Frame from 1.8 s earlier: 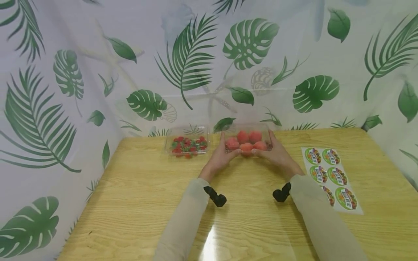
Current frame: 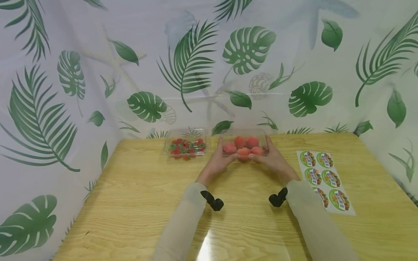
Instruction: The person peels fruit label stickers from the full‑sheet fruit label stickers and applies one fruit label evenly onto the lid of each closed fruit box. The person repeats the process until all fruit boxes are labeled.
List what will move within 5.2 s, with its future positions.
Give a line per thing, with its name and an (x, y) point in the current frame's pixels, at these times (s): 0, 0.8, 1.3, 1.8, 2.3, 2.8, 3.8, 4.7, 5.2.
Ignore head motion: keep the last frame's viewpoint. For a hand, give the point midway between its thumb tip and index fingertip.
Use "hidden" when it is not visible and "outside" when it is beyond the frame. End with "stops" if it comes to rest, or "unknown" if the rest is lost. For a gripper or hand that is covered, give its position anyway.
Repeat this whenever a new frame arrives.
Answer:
left hand: (234, 143) (234, 144) (233, 145) (233, 146) (233, 146) (233, 147) (233, 148) stops

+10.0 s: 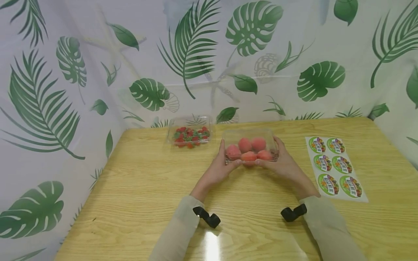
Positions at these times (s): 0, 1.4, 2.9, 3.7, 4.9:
clear plastic box of peaches: (249, 147) (250, 151) (250, 154) (250, 156) (251, 160)
left hand: (236, 147) (235, 150) (234, 154) (235, 156) (236, 160)
right hand: (267, 145) (270, 149) (274, 153) (274, 154) (275, 157)

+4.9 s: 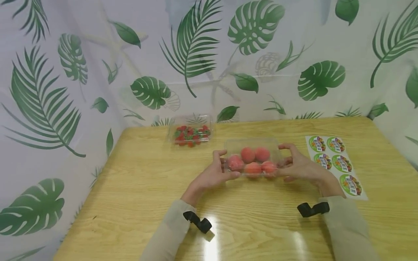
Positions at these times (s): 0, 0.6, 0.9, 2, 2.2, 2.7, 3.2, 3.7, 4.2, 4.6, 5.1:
right hand: (276, 156) (278, 159) (279, 161) (280, 163) (281, 164) (282, 160) (308, 138) (326, 140) (328, 151) (330, 154) (334, 155)

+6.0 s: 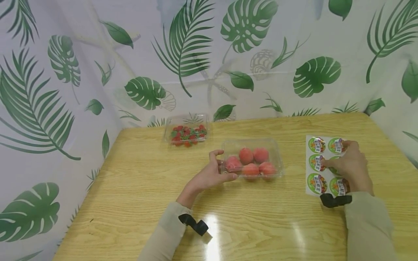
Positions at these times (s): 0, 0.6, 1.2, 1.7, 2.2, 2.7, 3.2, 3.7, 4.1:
sheet of round fruit label stickers: (328, 164) (325, 163) (321, 160) (320, 158) (322, 151) (317, 145) (303, 145) (289, 150) (284, 152)
right hand: (330, 151) (318, 151) (314, 148) (311, 145) (314, 135) (312, 130) (298, 133) (284, 134) (278, 134)

